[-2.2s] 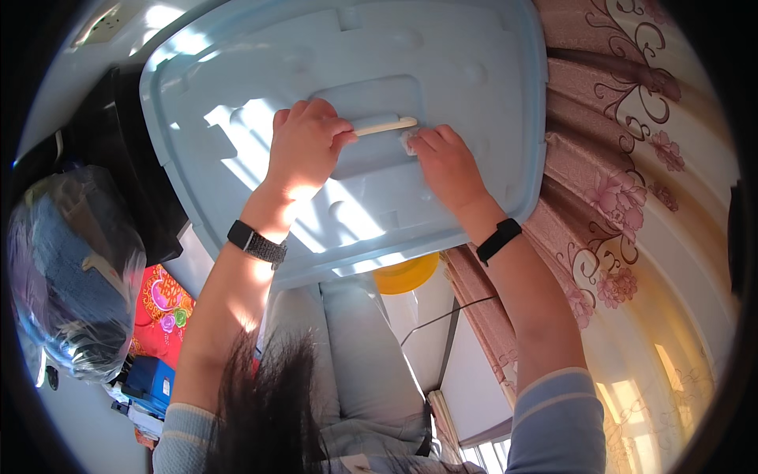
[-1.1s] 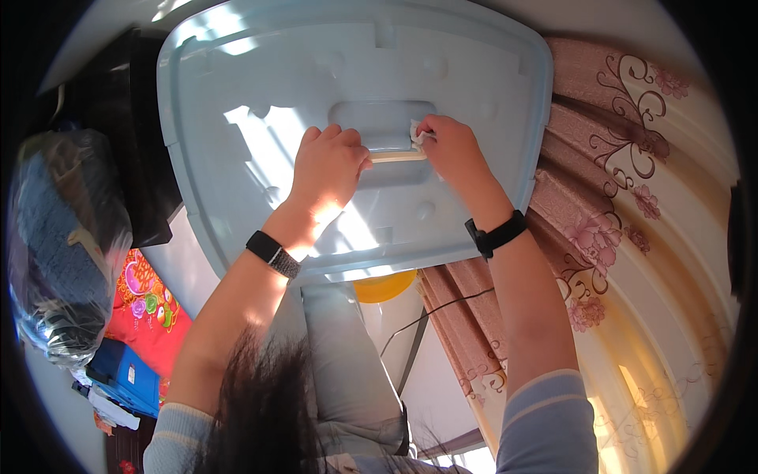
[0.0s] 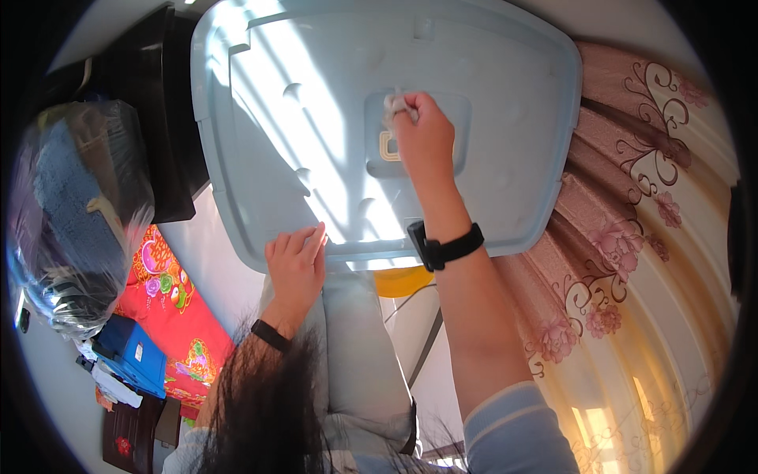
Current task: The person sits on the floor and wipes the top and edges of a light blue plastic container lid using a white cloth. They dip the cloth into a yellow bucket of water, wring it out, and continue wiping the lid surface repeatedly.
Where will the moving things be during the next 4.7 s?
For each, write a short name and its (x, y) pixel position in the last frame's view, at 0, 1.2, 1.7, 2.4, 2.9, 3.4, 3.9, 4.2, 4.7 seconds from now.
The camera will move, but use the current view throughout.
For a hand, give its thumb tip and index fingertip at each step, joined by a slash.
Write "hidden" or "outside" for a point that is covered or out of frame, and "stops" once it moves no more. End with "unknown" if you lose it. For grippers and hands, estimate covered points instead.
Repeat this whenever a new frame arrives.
white cloth: (397, 109) (389, 183) (366, 166) (405, 121) (381, 109) (440, 107) (488, 174) (452, 111) (453, 172)
cream plastic lid handle: (396, 156) (396, 156) (396, 156) (396, 156) (396, 156) (396, 156) (426, 156) (435, 157) (431, 136)
left hand: (319, 245)/(323, 226) (301, 245)/(306, 229) (299, 250)/(307, 234) (307, 249)/(318, 230) (313, 246)/(323, 226) (337, 240)/(349, 220) (386, 161)/(396, 152) (388, 160)/(401, 148) (398, 138)/(398, 136)
right hand: (389, 113)/(389, 116) (396, 181)/(402, 155) (366, 180)/(367, 161) (420, 131)/(415, 119) (375, 139)/(365, 124) (450, 124)/(448, 107) (490, 166)/(488, 162) (461, 117)/(449, 104) (449, 179)/(461, 168)

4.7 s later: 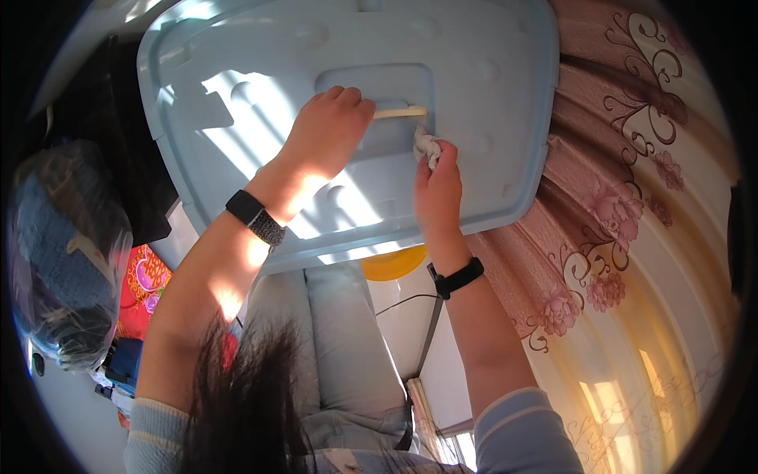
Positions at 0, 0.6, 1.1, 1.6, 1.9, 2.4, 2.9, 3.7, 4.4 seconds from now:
white cloth: (426, 147) (435, 133) (336, 153) (445, 150) (362, 180) (308, 192) (254, 204) (213, 164) (155, 121)
cream plastic lid handle: (386, 114) (388, 113) (388, 113) (387, 118) (388, 122) (379, 135) stops
left hand: (359, 120)/(359, 118) (360, 114)/(360, 112) (359, 114)/(356, 113) (364, 125)/(365, 121) (361, 132)/(370, 126) (280, 155)/(287, 128) (220, 243)/(200, 225) (217, 241)/(207, 223) (223, 241)/(209, 223)
right hand: (423, 155)/(434, 141) (415, 139)/(427, 130) (329, 164)/(335, 139) (431, 172)/(439, 148) (360, 196)/(358, 177) (285, 230)/(280, 212) (255, 234)/(246, 218) (224, 199)/(209, 195) (180, 156)/(168, 152)

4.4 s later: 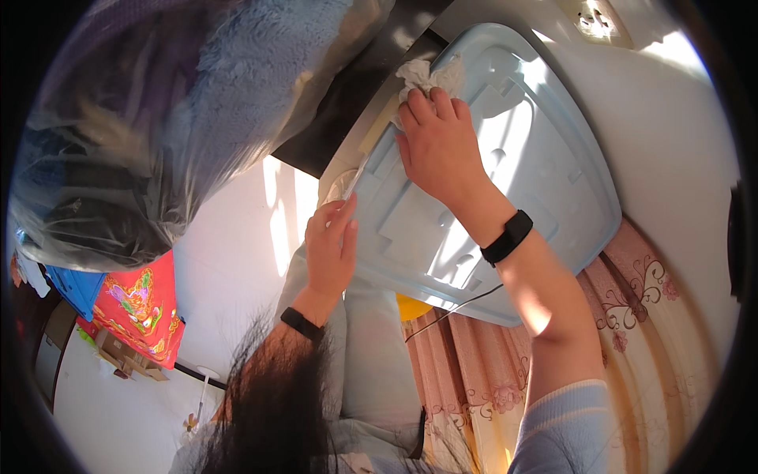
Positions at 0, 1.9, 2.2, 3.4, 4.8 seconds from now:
white cloth: (426, 81) (616, 202) (593, 149) (567, 274) (607, 222)
left hand: (352, 223)/(354, 197) (391, 132)/(378, 106) (379, 128)/(362, 100) (363, 117)/(345, 90) (373, 114)/(350, 82)
right hand: (413, 133)/(405, 116) (602, 197)/(611, 190) (571, 161)/(583, 144) (565, 279)/(566, 276) (595, 229)/(600, 220)

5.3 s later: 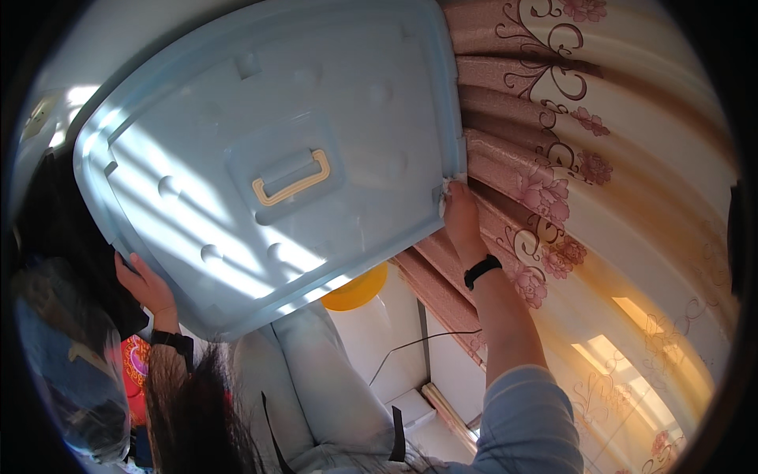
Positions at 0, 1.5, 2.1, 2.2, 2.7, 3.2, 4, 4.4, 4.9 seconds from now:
white cloth: (450, 186) (437, 203) (246, 315) (224, 317) (137, 201) (140, 214) (160, 284) (223, 312) (170, 244)
left hand: (132, 255)/(116, 251) (127, 247)/(111, 245) (136, 253)/(122, 244) (132, 256)/(123, 243) (130, 264)/(129, 240) (127, 267)/(129, 239) (114, 261)/(133, 230) (119, 254)/(136, 228) (120, 219)/(116, 212)
right hand: (448, 194)/(448, 183) (441, 208)/(440, 195) (255, 320)/(247, 313) (233, 327)/(225, 320) (136, 198)/(135, 177) (159, 243)/(147, 245) (169, 276)/(152, 277) (231, 331)/(214, 327) (173, 245)/(158, 221)

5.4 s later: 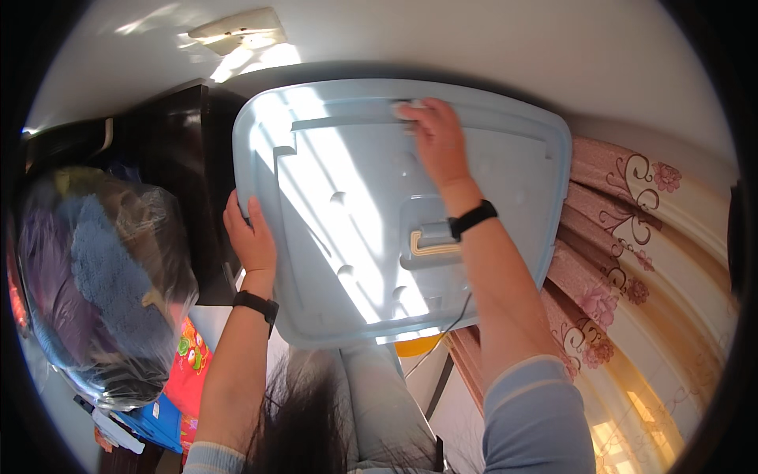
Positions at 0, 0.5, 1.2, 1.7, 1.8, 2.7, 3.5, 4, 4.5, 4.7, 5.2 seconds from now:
white cloth: (407, 111) (308, 112) (420, 113) (417, 150) (392, 152) (498, 122) (541, 179) (432, 176) (507, 174) (521, 172) (516, 171)
left hand: (252, 200)/(236, 191) (242, 202)/(227, 193) (234, 202)/(220, 191) (242, 200)/(227, 191) (243, 200)/(228, 190) (235, 201)/(221, 191) stops
right hand: (420, 124)/(409, 112) (321, 129)/(310, 123) (429, 131)/(426, 119) (419, 140)/(417, 128) (400, 157)/(398, 142) (504, 125)/(506, 124) (546, 158)/(539, 157) (466, 174)/(459, 161) (532, 180)/(534, 170) (549, 181)/(543, 173) (549, 172)/(557, 163)

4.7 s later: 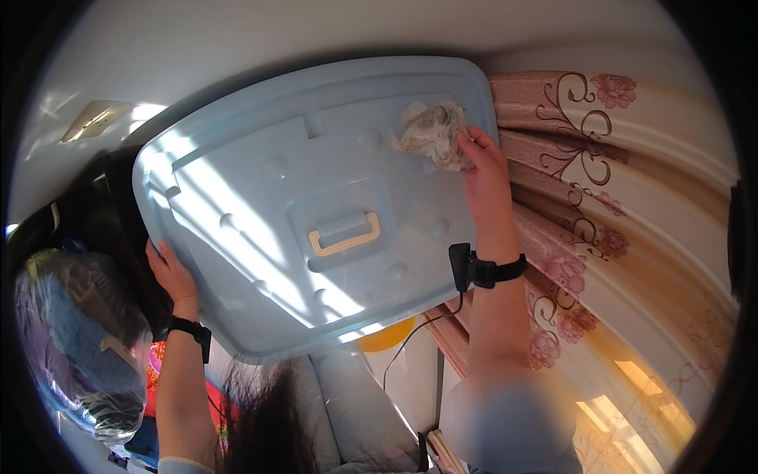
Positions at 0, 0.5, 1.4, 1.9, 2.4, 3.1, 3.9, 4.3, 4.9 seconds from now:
white cloth: (432, 134) (426, 135) (458, 91) (344, 78) (362, 275) (355, 294) (351, 302) (362, 315) hidden
left hand: (161, 242)/(153, 235) (163, 241)/(154, 235) (165, 242)/(155, 236) (166, 241)/(157, 234) (173, 270)/(154, 252) (346, 306)/(337, 296) (347, 284)/(348, 280) (367, 308)/(368, 296) (357, 296)/(365, 296)
right hand: (459, 136)/(453, 129) (465, 126)/(476, 113) (457, 100)/(455, 92) (340, 102)/(344, 89) (393, 288)/(382, 259) (370, 315)/(380, 308) (353, 293)/(352, 290) (365, 295)/(363, 297) (354, 303)/(352, 300)

